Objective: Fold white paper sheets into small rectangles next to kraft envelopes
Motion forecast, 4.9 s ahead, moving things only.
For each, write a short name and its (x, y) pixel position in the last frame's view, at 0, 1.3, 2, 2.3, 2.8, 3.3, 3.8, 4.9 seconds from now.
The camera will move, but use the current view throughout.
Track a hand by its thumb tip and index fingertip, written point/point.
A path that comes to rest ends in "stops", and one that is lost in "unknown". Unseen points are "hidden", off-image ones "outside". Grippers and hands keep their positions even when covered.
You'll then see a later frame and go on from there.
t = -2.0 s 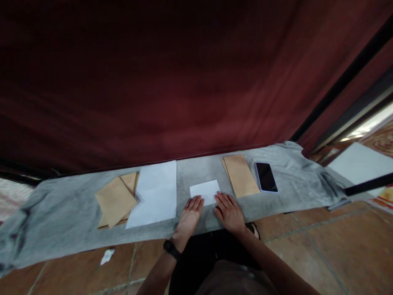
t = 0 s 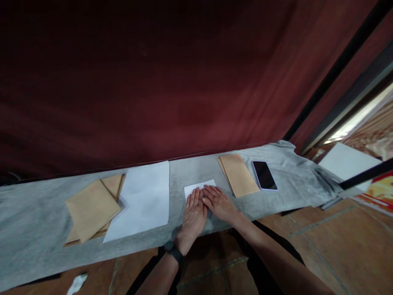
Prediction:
left hand: (202, 206)/(203, 192) (213, 202)/(212, 191) (215, 195)/(216, 186) (210, 195)/(208, 185) (207, 197)/(204, 185) (210, 206)/(208, 193) (220, 220)/(218, 204) (223, 227)/(216, 209)
right hand: (204, 200)/(201, 192) (208, 221)/(209, 203) (207, 225)/(210, 206) (214, 210)/(211, 204) (217, 201)/(212, 193) (217, 198)/(212, 192) (210, 197)/(205, 190) (194, 196)/(190, 190)

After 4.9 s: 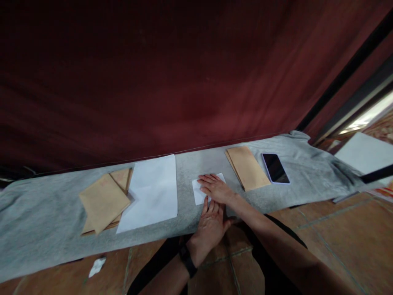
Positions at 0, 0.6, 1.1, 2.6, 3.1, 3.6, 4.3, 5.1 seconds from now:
left hand: (232, 220)/(225, 202) (229, 220)/(225, 199) (232, 216)/(224, 196) (218, 209)/(216, 195) (207, 190)/(201, 180) (213, 189)/(208, 177) (217, 191)/(209, 177) (228, 191)/(230, 185)
right hand: (202, 189)/(197, 183) (211, 179)/(209, 177) (208, 177)/(205, 177) (215, 199)/(211, 187) (215, 204)/(214, 187) (220, 193)/(217, 181) (222, 195)/(219, 185) (222, 208)/(220, 195)

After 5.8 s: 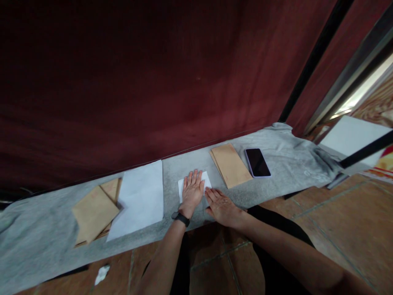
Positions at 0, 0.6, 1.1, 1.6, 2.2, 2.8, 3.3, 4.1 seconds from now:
folded white paper: (195, 187) (195, 187) (195, 187) (195, 187) (195, 187) (195, 187) (196, 186) (188, 170)
left hand: (202, 183)/(201, 173) (199, 195)/(197, 183) (208, 205)/(204, 190) (215, 212)/(210, 195) (216, 212)/(210, 197) (197, 194)/(189, 183) (195, 192)/(184, 183) (184, 178)/(188, 176)
right hand: (206, 209)/(204, 194) (209, 210)/(205, 195) (205, 193)/(201, 189) (202, 185)/(199, 178) (190, 189)/(187, 183) (203, 183)/(201, 175) (209, 182)/(209, 179) (191, 192)/(185, 188)

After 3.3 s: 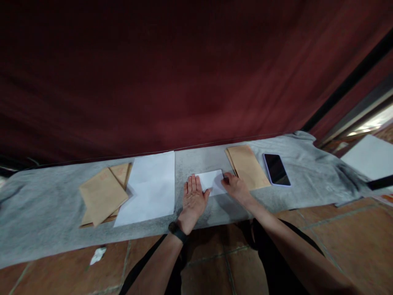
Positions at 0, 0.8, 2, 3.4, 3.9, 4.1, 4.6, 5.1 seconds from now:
folded white paper: (209, 183) (208, 166) (211, 186) stops
left hand: (208, 189)/(197, 178) (205, 174)/(207, 171) (200, 186)/(192, 173) (206, 191)/(199, 179) (216, 198)/(208, 182) (224, 209)/(217, 190) (220, 211)/(211, 191) (220, 214)/(211, 193)
right hand: (223, 181)/(223, 178) (212, 189)/(205, 184) (225, 183)/(224, 183) (214, 194)/(214, 181) (220, 191)/(218, 178) (220, 191)/(218, 178) (220, 191)/(218, 178) (211, 206)/(207, 189)

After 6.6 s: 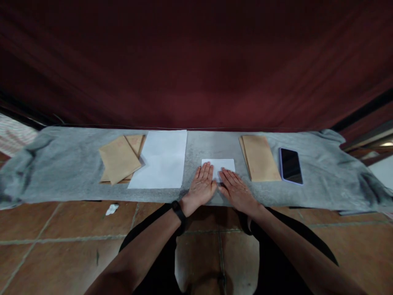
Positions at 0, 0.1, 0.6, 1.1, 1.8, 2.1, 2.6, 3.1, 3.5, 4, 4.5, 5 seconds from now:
left hand: (214, 182)/(213, 167) (213, 179)/(212, 165) (217, 176)/(209, 161) (217, 177)/(209, 161) (217, 176)/(208, 161) (217, 176)/(209, 161) (214, 174)/(208, 161) (204, 169)/(199, 157) (228, 188)/(228, 176) (226, 180)/(231, 172) (227, 172)/(231, 163) (233, 176)/(236, 168)
right hand: (220, 189)/(219, 174) (220, 188)/(219, 174) (225, 177)/(226, 165) (221, 176)/(221, 164) (222, 171)/(222, 160) (222, 171)/(222, 159) (226, 184)/(225, 170) (227, 183)/(227, 169) (230, 179)/(226, 169) (236, 181)/(229, 179) stops

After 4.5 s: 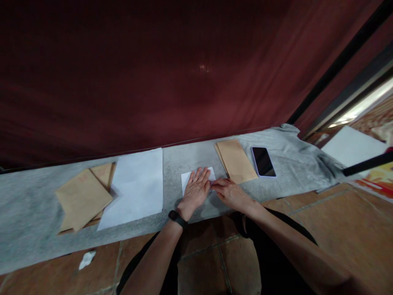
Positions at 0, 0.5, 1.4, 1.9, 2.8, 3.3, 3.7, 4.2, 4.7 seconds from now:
left hand: (208, 183)/(211, 172) (213, 186)/(216, 177) (211, 180)/(212, 170) (206, 183)/(204, 171) (196, 188)/(187, 175) (195, 189)/(187, 175) (196, 188)/(188, 175) (209, 199)/(202, 181) (209, 201)/(204, 182)
right hand: (217, 192)/(210, 191) (217, 191)/(211, 191) (218, 193)/(210, 190) (217, 193)/(212, 192) (209, 184)/(208, 173) (198, 190)/(195, 178) (204, 185)/(200, 174) (207, 184)/(202, 173) (209, 179)/(208, 168)

